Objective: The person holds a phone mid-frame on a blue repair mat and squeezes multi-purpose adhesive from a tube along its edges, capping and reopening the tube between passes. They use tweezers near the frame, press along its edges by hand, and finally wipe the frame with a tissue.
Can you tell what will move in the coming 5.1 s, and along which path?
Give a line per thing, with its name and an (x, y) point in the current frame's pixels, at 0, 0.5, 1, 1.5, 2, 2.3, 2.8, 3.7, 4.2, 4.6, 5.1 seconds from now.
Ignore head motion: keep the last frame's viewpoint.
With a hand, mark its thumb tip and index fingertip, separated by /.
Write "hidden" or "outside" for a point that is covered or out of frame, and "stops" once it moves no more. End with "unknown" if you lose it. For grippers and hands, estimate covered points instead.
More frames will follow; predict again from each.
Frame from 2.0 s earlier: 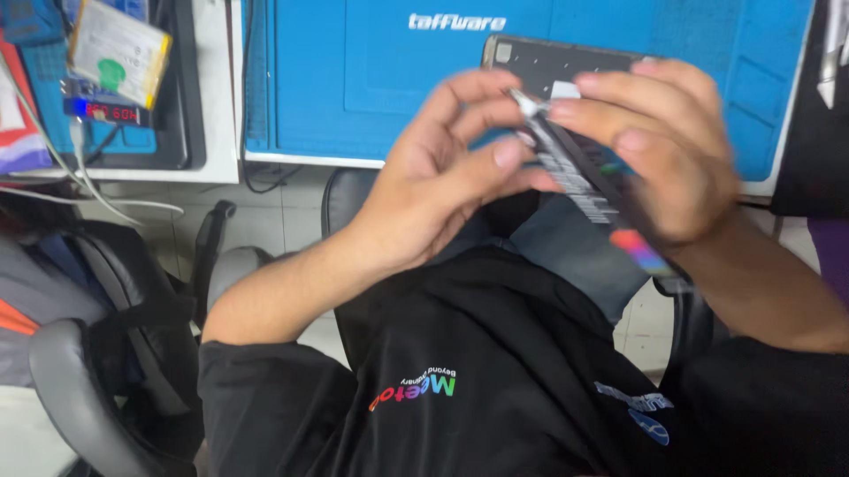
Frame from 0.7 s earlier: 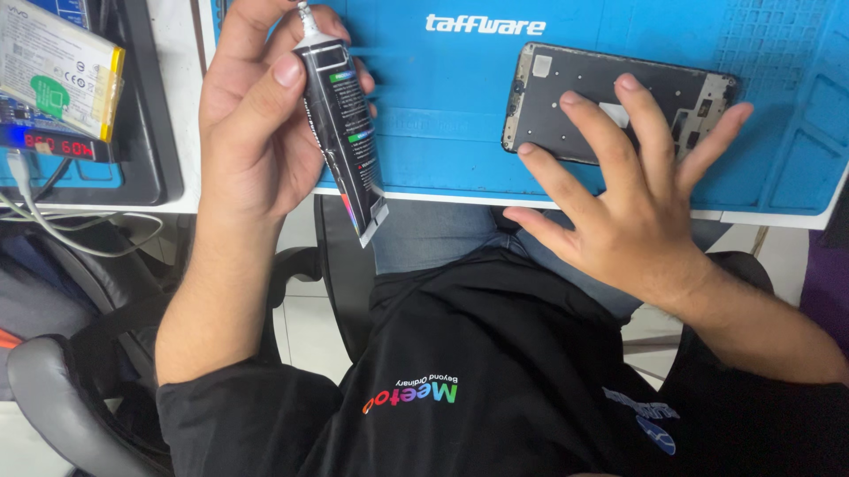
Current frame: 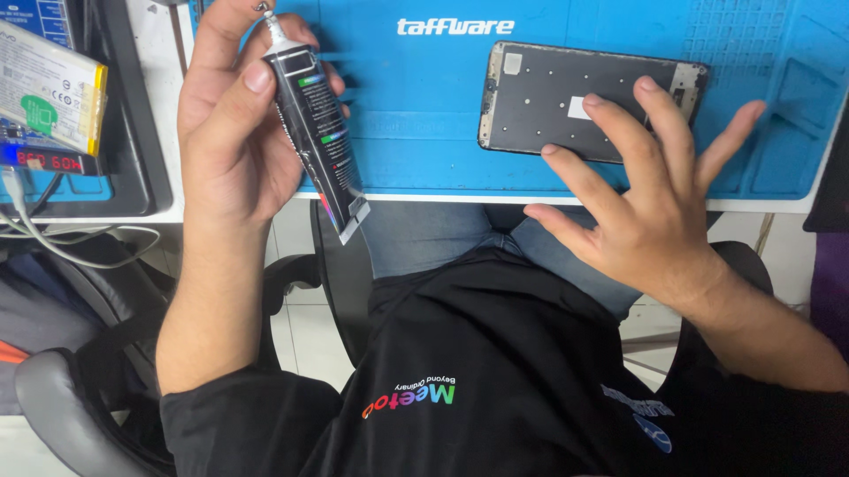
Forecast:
black adhesive tube: (316, 130) (310, 159) (309, 183) (306, 192) (310, 196) (338, 215) (432, 153) (420, 137) (400, 142) (381, 132) (377, 96)
phone mid-frame: (590, 106) (590, 106) (590, 106) (590, 106) (590, 106) (590, 106) (590, 106) (538, 124) (525, 127) (514, 123) (511, 102)
straight metal tweezers: hidden hidden hidden hidden hidden hidden outside (751, 255) (721, 256) (717, 249) (758, 206)
left hand: (259, 72)/outside (257, 107)/(255, 40) (258, 137)/(254, 79) (259, 153)/(253, 111) (272, 150)/(278, 103) (315, 161)/(324, 123) (460, 204)/(452, 117) (442, 151)/(453, 96) (425, 149)/(427, 103) (410, 145)/(405, 95) (407, 132)/(412, 45)
right hand: (543, 216)/(556, 166) (562, 237)/(575, 190) (584, 255)/(602, 213) (624, 266)/(649, 230) unknown

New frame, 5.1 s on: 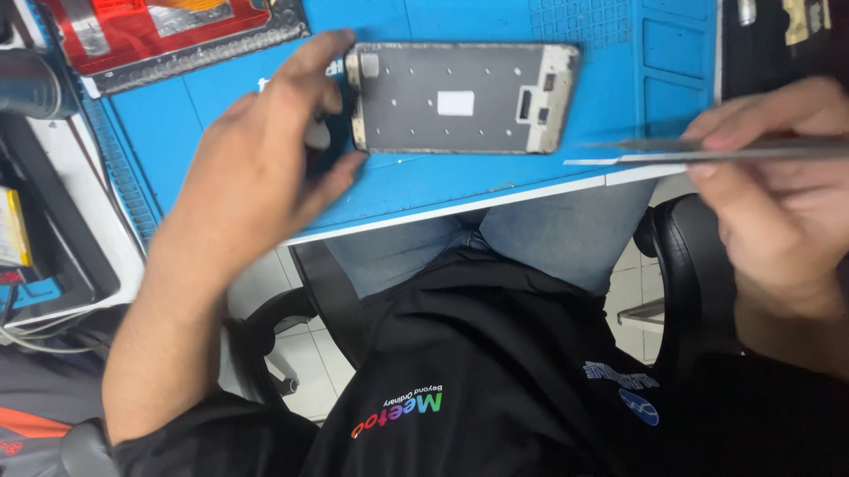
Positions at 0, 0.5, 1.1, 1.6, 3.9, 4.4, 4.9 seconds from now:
black adhesive tube: (317, 135) (418, 260) (444, 294) (359, 212) (357, 211) (402, 254) (450, 299)
phone mid-frame: (463, 99) (540, 103) stops
straight metal tweezers: (716, 152) (711, 125) (734, 182) outside (803, 40) stops
curved metal tweezers: hidden hidden hidden hidden hidden (556, 273) (584, 294)
left hand: (360, 158)/(332, 82) (473, 223)/(471, 116) (495, 260)/(525, 161) (404, 165)/(337, 61) (362, 143)/(347, 114) (501, 304)/(483, 294) (499, 265)/(455, 285)
right hand: (687, 157)/(730, 112) (698, 132)/outside (705, 154)/outside (683, 30)/outside unknown

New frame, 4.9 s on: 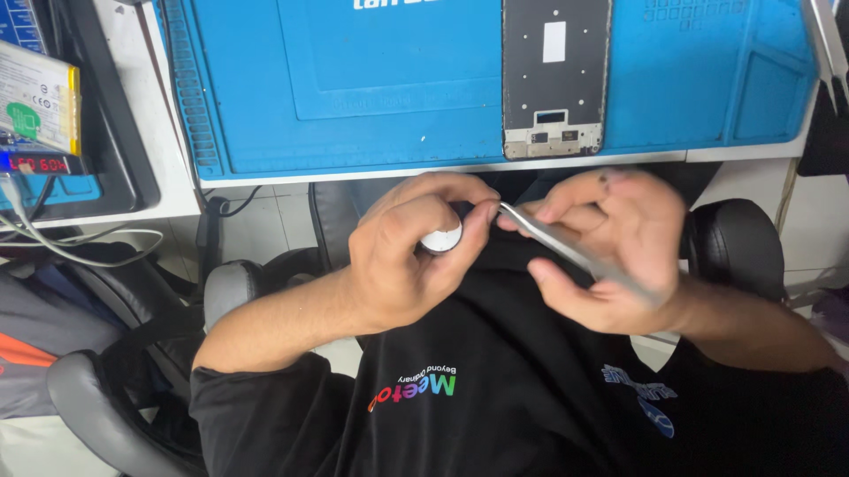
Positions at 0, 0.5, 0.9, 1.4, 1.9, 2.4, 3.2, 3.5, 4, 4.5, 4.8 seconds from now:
black adhesive tube: (442, 233) (405, 160) (461, 125) (474, 136) (480, 139) (479, 141) (404, 176) (401, 174) (317, 173) (347, 190) (453, 215)
curved metal tweezers: (577, 253) (631, 158) (607, 127) (607, 140) (618, 154) (649, 135) (636, 180) (595, 198) (570, 218) (697, 194) (672, 206)
left hand: (497, 209)/(450, 215) (470, 173)/(421, 128) (487, 170)/(492, 86) (490, 159)/(515, 85) (489, 162)/(517, 90) (495, 167)/(500, 104) (445, 139)/(398, 121) (437, 157)/(404, 126) (370, 123)/(298, 68) (413, 165)/(342, 122) (520, 208)/(459, 161)
right hand: (548, 257)/(609, 173) (601, 167)/(688, 99) (574, 139)/(637, 107) (569, 143)/(623, 115) (570, 160)/(628, 124) (597, 151)/(672, 97) (597, 156)/(673, 138) (569, 173)/(611, 189) (566, 210)/(573, 252) (639, 180)/(739, 143) (630, 185)/(744, 147)

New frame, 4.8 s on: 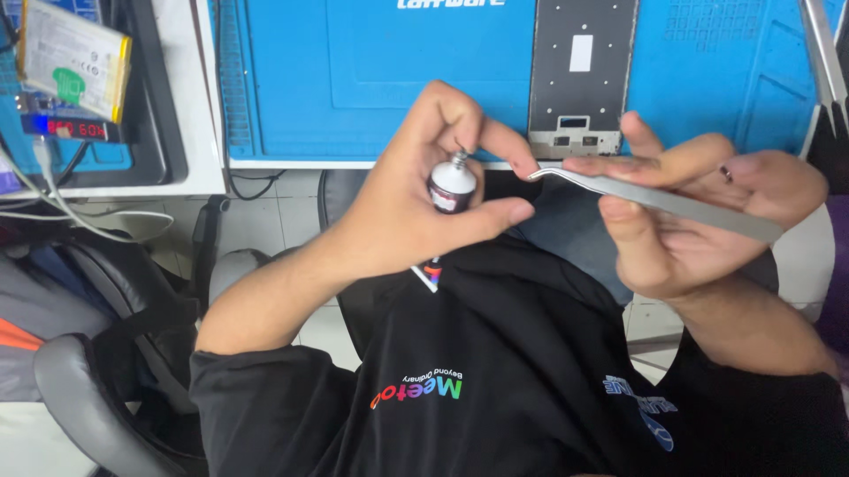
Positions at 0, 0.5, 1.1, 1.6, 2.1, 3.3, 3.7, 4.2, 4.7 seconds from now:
black adhesive tube: (447, 205) (419, 205) (600, 193) (763, 77) (682, 108) (687, 104) (694, 95) (680, 90) (689, 90)
curved metal tweezers: (657, 200) (800, 43) outside hidden hidden hidden hidden hidden hidden
left hand: (512, 203)/(457, 152) (484, 173)/(428, 123) (639, 129)/(579, 62) (528, 188)/(525, 82) (523, 193)/(548, 98) (526, 194)/(554, 91) (528, 188)/(553, 84) (523, 183)/(544, 76) (517, 184)/(545, 72)
right hand: (618, 191)/(725, 153) (797, 33)/(799, 33) (559, 179)/(671, 140) (686, 103)/(688, 51) (598, 144)/(619, 52) (604, 147)/(600, 91) (613, 134)/(631, 58) (599, 129)/(615, 52) (606, 127)/(624, 48)

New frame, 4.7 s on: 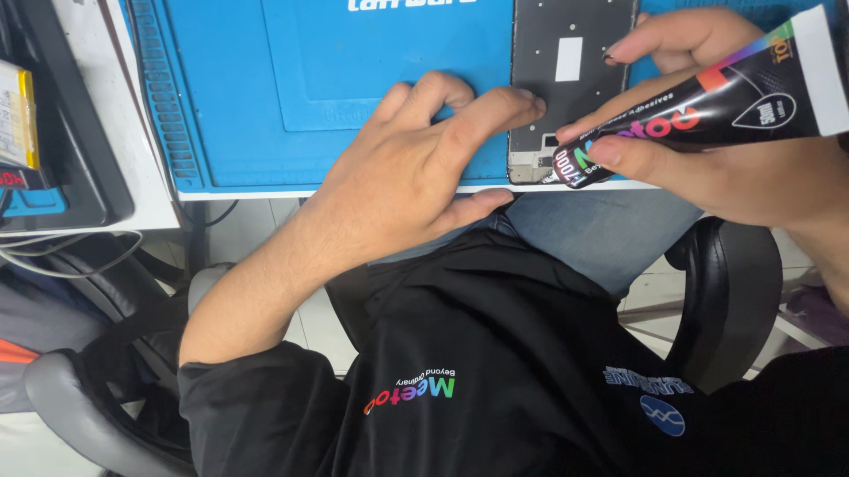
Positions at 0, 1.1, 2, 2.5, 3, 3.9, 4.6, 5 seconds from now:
black adhesive tube: (696, 111) (711, 128) (718, 120) (719, 115) (734, 115) (747, 108) (749, 105) (820, 129)
left hand: (502, 211)/(527, 100) (499, 221)/(520, 116) (490, 217)/(516, 112) (492, 212)/(516, 109) (493, 205)/(520, 106) (493, 201)/(519, 100) (489, 199)/(511, 95) (495, 196)/(489, 105)
right hand: (601, 148)/(622, 60) (615, 159)/(633, 70) (616, 151)/(635, 63) (618, 146)/(634, 58) (632, 145)/(658, 56) (642, 140)/(672, 49) (650, 135)/(666, 42) (732, 152)/(707, 103)

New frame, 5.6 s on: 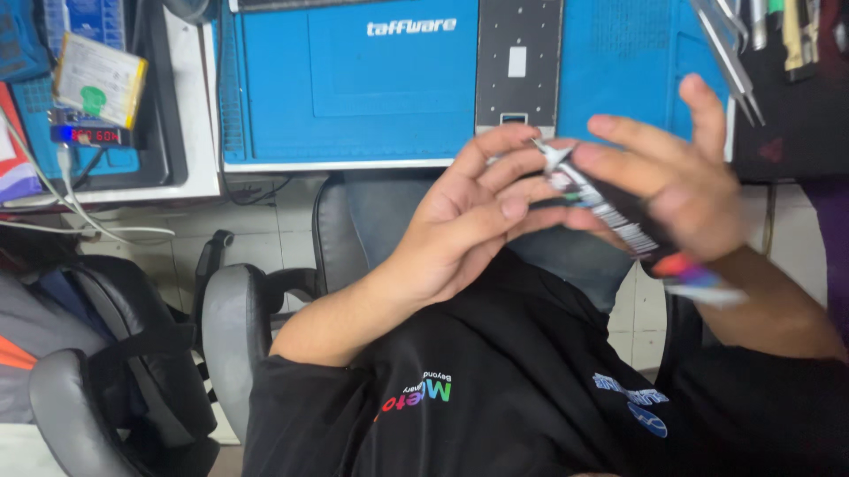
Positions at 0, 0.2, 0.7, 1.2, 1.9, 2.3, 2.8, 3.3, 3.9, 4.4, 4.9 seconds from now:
black adhesive tube: (626, 223) (485, 193) (245, 164) (264, 166) (263, 163) (260, 164) (257, 167) (271, 160) (269, 159) (254, 164) (289, 158)
left hand: (516, 201)/(529, 133) (434, 170)/(417, 116) (159, 109)/(210, 70) (175, 116)/(215, 67) (176, 114)/(209, 65) (170, 115)/(206, 67) (172, 117)/(207, 70) (187, 113)/(217, 71) (180, 111)/(210, 64) (168, 112)/(197, 68) (212, 111)/(229, 69)
right hand: (595, 211)/(643, 174) (536, 224)/(552, 163) (506, 248)/(499, 175) (517, 255)/(508, 182) (536, 240)/(533, 186) (552, 240)/(551, 187) (564, 242)/(568, 186) (508, 244)/(498, 179) (539, 241)/(536, 187) (704, 116)/(715, 98) (741, 62)/(748, 54)

